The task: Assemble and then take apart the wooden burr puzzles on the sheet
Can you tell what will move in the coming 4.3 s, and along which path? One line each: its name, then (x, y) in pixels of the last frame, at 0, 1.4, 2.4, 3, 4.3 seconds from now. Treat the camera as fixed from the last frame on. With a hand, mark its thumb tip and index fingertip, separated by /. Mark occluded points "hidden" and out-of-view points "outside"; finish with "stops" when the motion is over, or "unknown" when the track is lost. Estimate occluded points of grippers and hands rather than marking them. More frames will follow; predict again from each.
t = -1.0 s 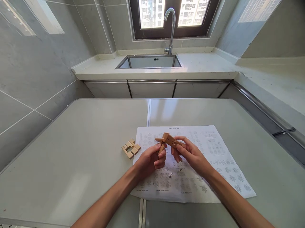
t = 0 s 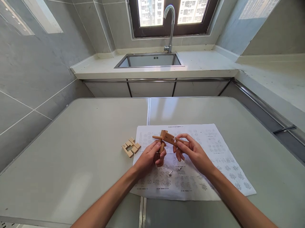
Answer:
dark wooden slat burr puzzle: (163, 139) (165, 140) (168, 144) (171, 141) (214, 125)
dark notched wooden slat: (170, 138) (172, 141) (165, 143) (166, 139) hidden
left hand: (163, 143)/(163, 149) (164, 144)/(162, 154) (166, 147)/(162, 158) (165, 147)/(169, 158) (163, 142)/(161, 152)
right hand: (177, 141)/(176, 140) (177, 143)/(175, 143) (176, 149)/(171, 153) (174, 147)/(169, 148) (203, 125)/(201, 128)

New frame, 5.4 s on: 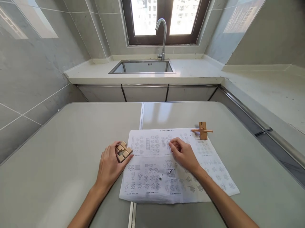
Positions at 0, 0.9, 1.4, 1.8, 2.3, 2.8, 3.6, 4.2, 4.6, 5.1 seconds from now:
light wooden block burr puzzle: (123, 151) (158, 154) (156, 152) (155, 149) (156, 152) (156, 152) (153, 159) (157, 150) (156, 150) (159, 155)
left hand: (132, 154)/(122, 143) (161, 162)/(161, 145) (155, 161)/(150, 143) (156, 159)/(152, 140) (159, 161)/(155, 143) (161, 161)/(157, 145) (157, 163)/(158, 144) (148, 144)/(153, 147) (146, 144)/(150, 148) (155, 150)/(158, 148)
right hand: (169, 143)/(170, 147) (165, 154)/(166, 154) (161, 161)/(166, 156) (165, 151)/(162, 147) (165, 152)/(162, 149) (165, 155)/(163, 157) (155, 166)/(158, 161) (162, 151)/(164, 150) (166, 147)/(165, 142) (162, 154)/(160, 150)

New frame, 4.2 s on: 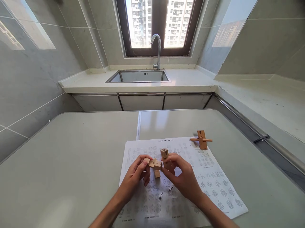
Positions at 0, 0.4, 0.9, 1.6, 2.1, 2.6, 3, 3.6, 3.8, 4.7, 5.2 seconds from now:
light wooden block burr puzzle: (157, 165) (155, 164) (159, 171) (160, 174) (159, 174) (157, 173) (157, 174) (148, 163) (148, 162) (151, 164) (151, 165)
left hand: (147, 159)/(152, 162) (145, 158)/(149, 162) (154, 166)/(157, 162) (159, 175)/(161, 168) (160, 177)/(164, 169) (168, 194)/(163, 166) (167, 192)/(163, 168) (156, 172)/(149, 152) (154, 172)/(148, 153) (157, 176)/(152, 156) (157, 177)/(153, 157)
right hand: (162, 167)/(164, 165) (166, 162)/(164, 156) (162, 170)/(160, 165) (160, 173)/(161, 168) (160, 171)/(161, 170) (161, 169)/(163, 169) (161, 169)/(162, 170) (160, 168)/(161, 162) (159, 179)/(157, 166) (160, 168)/(159, 166) (161, 164)/(163, 155)

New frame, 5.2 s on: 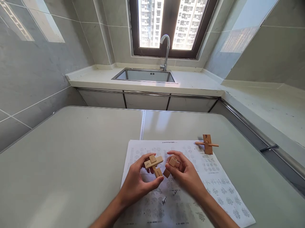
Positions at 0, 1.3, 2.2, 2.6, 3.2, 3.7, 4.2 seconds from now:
light wooden block burr puzzle: (155, 165) (158, 170) (159, 172) (160, 177) (178, 149) (191, 144) (192, 144)
left hand: (162, 177)/(158, 156) (161, 179)/(159, 162) (166, 189)/(163, 163) (162, 191)/(167, 164) (160, 172)/(155, 156) (151, 162)/(142, 168) (147, 162)/(128, 172)
right hand: (167, 164)/(168, 156) (163, 170)/(165, 174) (165, 170)/(159, 165) (165, 171)/(170, 185) (180, 150)/(179, 156) (192, 145)/(192, 146) (183, 149)/(186, 157)

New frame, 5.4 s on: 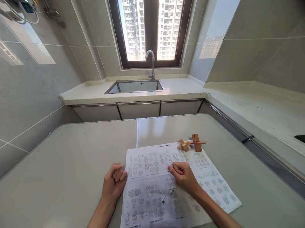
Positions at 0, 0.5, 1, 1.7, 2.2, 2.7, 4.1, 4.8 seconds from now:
left hand: (123, 165)/(111, 176) (112, 176)/(99, 189) (112, 183)/(98, 198) (117, 179)/(105, 192) (116, 178)/(105, 192) (117, 177)/(106, 192) (134, 156)/(125, 163) (135, 156)/(126, 163)
right hand: (169, 167)/(183, 174) (183, 185)/(202, 202) (185, 202)/(203, 223) (183, 201)/(199, 221) (181, 202)/(197, 221) (180, 202)/(196, 221) (191, 145)/(193, 139) (206, 141)/(203, 139)

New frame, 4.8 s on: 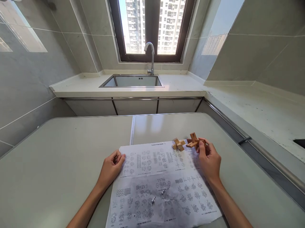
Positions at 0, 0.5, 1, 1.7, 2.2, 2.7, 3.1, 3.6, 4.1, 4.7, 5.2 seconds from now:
dark wooden slat burr puzzle: (195, 142) (178, 156) (159, 172) (157, 175) (157, 175) (154, 172) (156, 174) (156, 171) (156, 171) (158, 174) (156, 170)
dark notched wooden slat: hidden hidden hidden hidden hidden hidden hidden (156, 175) (156, 173) (150, 168) (130, 153)
left hand: (126, 156)/(116, 163) (153, 174)/(150, 168) (166, 188)/(160, 156) (162, 196)/(156, 159) (163, 199)/(157, 161) (160, 188)/(152, 157) (157, 183)/(158, 161) (162, 194)/(155, 157) (161, 186)/(155, 155) (158, 182)/(151, 154) (136, 156)/(127, 144)
right hand: (201, 142)/(198, 140) (187, 150)/(180, 153) (167, 167)/(163, 169) (163, 173)/(161, 176) (163, 174)/(159, 178) (164, 171)/(161, 164) (164, 172)/(161, 175) (166, 169)/(165, 174) (166, 170)/(164, 174) (164, 173)/(162, 175) (166, 168)/(165, 171)

